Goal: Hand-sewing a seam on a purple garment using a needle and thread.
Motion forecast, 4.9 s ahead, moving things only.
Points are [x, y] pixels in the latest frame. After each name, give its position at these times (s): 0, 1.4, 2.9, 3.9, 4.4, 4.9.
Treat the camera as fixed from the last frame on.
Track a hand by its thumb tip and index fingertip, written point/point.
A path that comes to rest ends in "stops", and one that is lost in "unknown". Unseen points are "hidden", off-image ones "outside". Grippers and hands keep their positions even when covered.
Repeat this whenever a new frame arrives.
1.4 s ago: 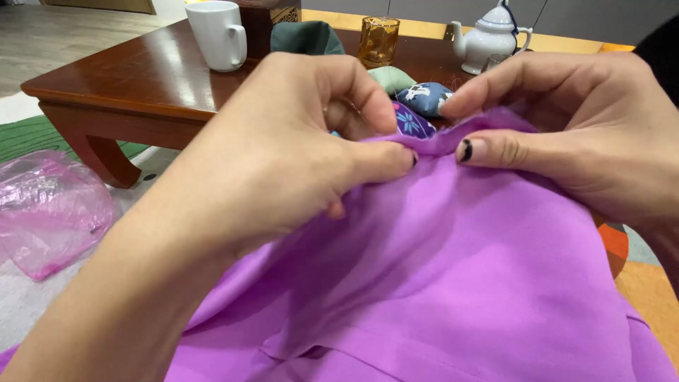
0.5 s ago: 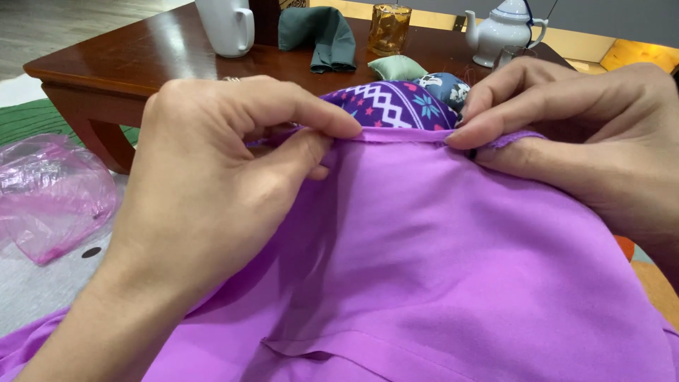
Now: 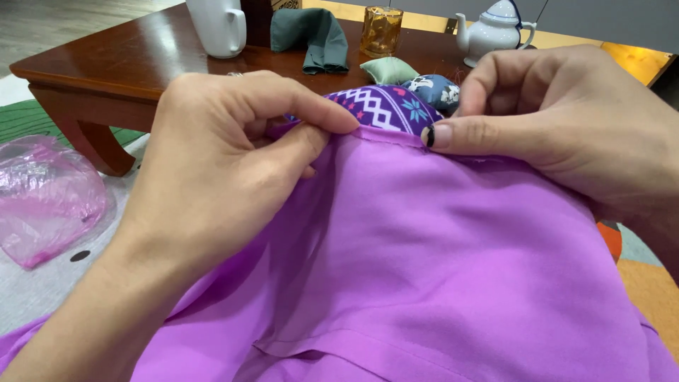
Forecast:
purple garment: [414, 265] [397, 258] [377, 271] [377, 263] [375, 258] [378, 272]
left hand: [315, 132]/[357, 126] [346, 107]/[355, 104] [331, 135]/[409, 127] [307, 141]/[410, 135] [310, 148]/[407, 134] [320, 146]/[411, 137]
right hand: [425, 135]/[469, 128] [439, 141]/[433, 136] [451, 139]/[450, 134] [459, 64]/[452, 62] [494, 43]/[463, 51] unknown

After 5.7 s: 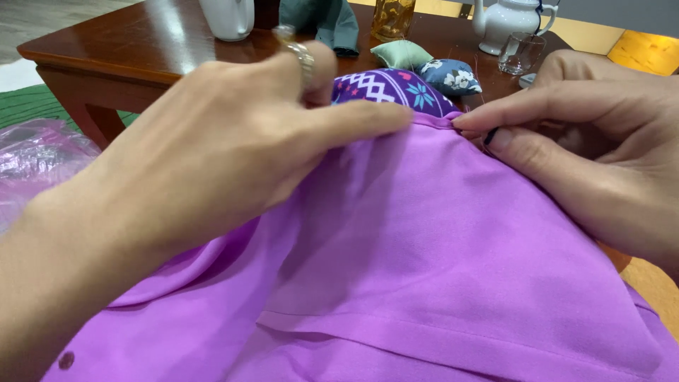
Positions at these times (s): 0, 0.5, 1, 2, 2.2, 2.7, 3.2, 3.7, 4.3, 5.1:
purple garment: [393, 260] [393, 255] [383, 253] [383, 262] [392, 262] [391, 254] [446, 254] [428, 254] [420, 256] [437, 259]
sewing needle with thread: [463, 132] [458, 132] [453, 134] [400, 125] [408, 126] [396, 121] [435, 120] [419, 125] [432, 134] [446, 131]
left hand: [306, 125]/[401, 112] [316, 124]/[339, 126] [363, 113]/[336, 170] [350, 132]/[340, 157] [351, 144]/[339, 169] [359, 121]/[348, 142] [383, 145]/[382, 169] [375, 132]/[380, 167] [371, 114]/[384, 149] [394, 131]/[396, 161]
right hand: [487, 124]/[462, 113] [483, 125]/[459, 114] [485, 128]/[460, 116] [428, 133]/[432, 118] [437, 137]/[439, 121] [419, 118]/[442, 92] [457, 118]/[463, 82] [440, 137]/[442, 126] [447, 140]/[448, 141] [453, 142]/[454, 144]

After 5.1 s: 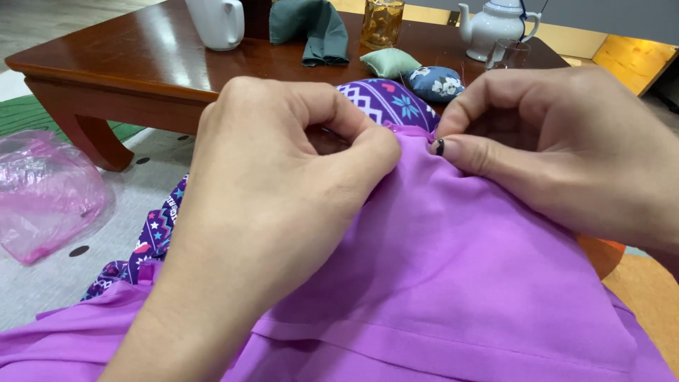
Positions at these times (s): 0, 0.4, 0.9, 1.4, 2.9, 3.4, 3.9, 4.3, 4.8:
purple garment: [424, 271] [419, 267] [411, 261] [406, 263] [369, 267] [438, 253] [442, 255] [438, 249] [451, 258]
sewing needle with thread: [431, 141] [447, 135] [444, 135] [449, 143] [362, 143] [415, 122] [478, 97] [495, 93] [490, 109]
left hand: [377, 145]/[380, 175] [369, 145]/[376, 171] [367, 115]/[347, 147] [370, 110]/[340, 140] [315, 145]/[312, 169] [380, 144]/[391, 145] [319, 111]/[336, 108] [320, 102]/[344, 94] [278, 139]/[308, 125]
right hand: [438, 152]/[439, 154] [463, 142]/[471, 142] [457, 142]/[447, 129] [466, 140]/[450, 124] [418, 136]/[396, 132] unknown

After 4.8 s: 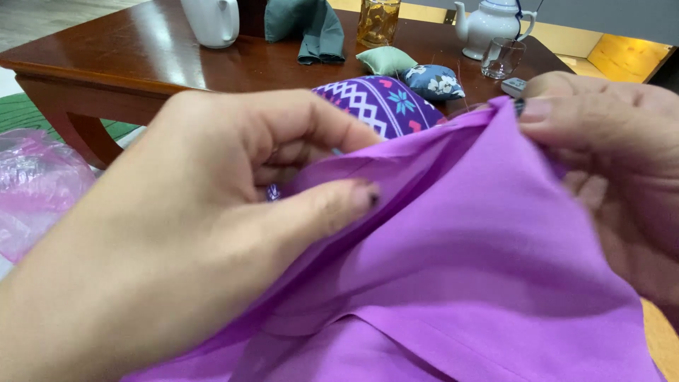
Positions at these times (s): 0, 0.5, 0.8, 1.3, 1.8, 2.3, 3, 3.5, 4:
purple garment: [451, 265] [431, 260] [434, 254] [436, 258] [420, 257] [415, 256] [408, 238] [444, 258] [457, 242]
sewing needle with thread: [490, 114] [491, 134] [508, 121] [499, 122] [498, 118] [479, 117] [492, 104] [488, 102] [524, 82]
left hand: [275, 144]/[306, 129] [317, 145]/[332, 113] [319, 122]/[351, 106] [357, 121]/[363, 98] [353, 74]/[376, 85] [354, 94]/[388, 99] [361, 101]/[361, 108] [383, 121]/[384, 108] [320, 130]/[326, 115]
right hand: [529, 130]/[578, 145] [549, 124]/[592, 158] [571, 118]/[622, 167] [556, 118]/[613, 168] [541, 127]/[590, 155] [517, 127]/[532, 140] [522, 117]/[509, 105] [544, 77]/[575, 92] [573, 72]/[613, 113]

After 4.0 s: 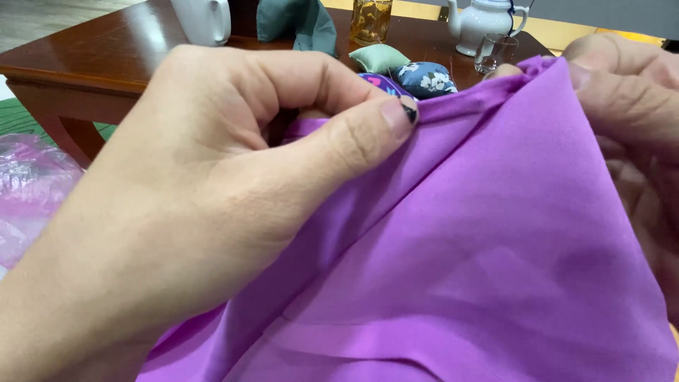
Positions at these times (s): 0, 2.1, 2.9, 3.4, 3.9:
purple garment: [446, 249] [442, 258] [417, 259] [409, 255] [431, 266]
sewing needle with thread: [511, 85] [472, 125] [476, 121] stops
left hand: [304, 138]/[310, 122] [300, 147]/[323, 125] [300, 104]/[304, 97] [291, 91]/[308, 102] [347, 125]/[407, 106]
right hand: [560, 75]/[600, 116] [527, 97]/[555, 131] [523, 113]/[541, 134] [528, 115]/[545, 141] [524, 121]/[531, 146]

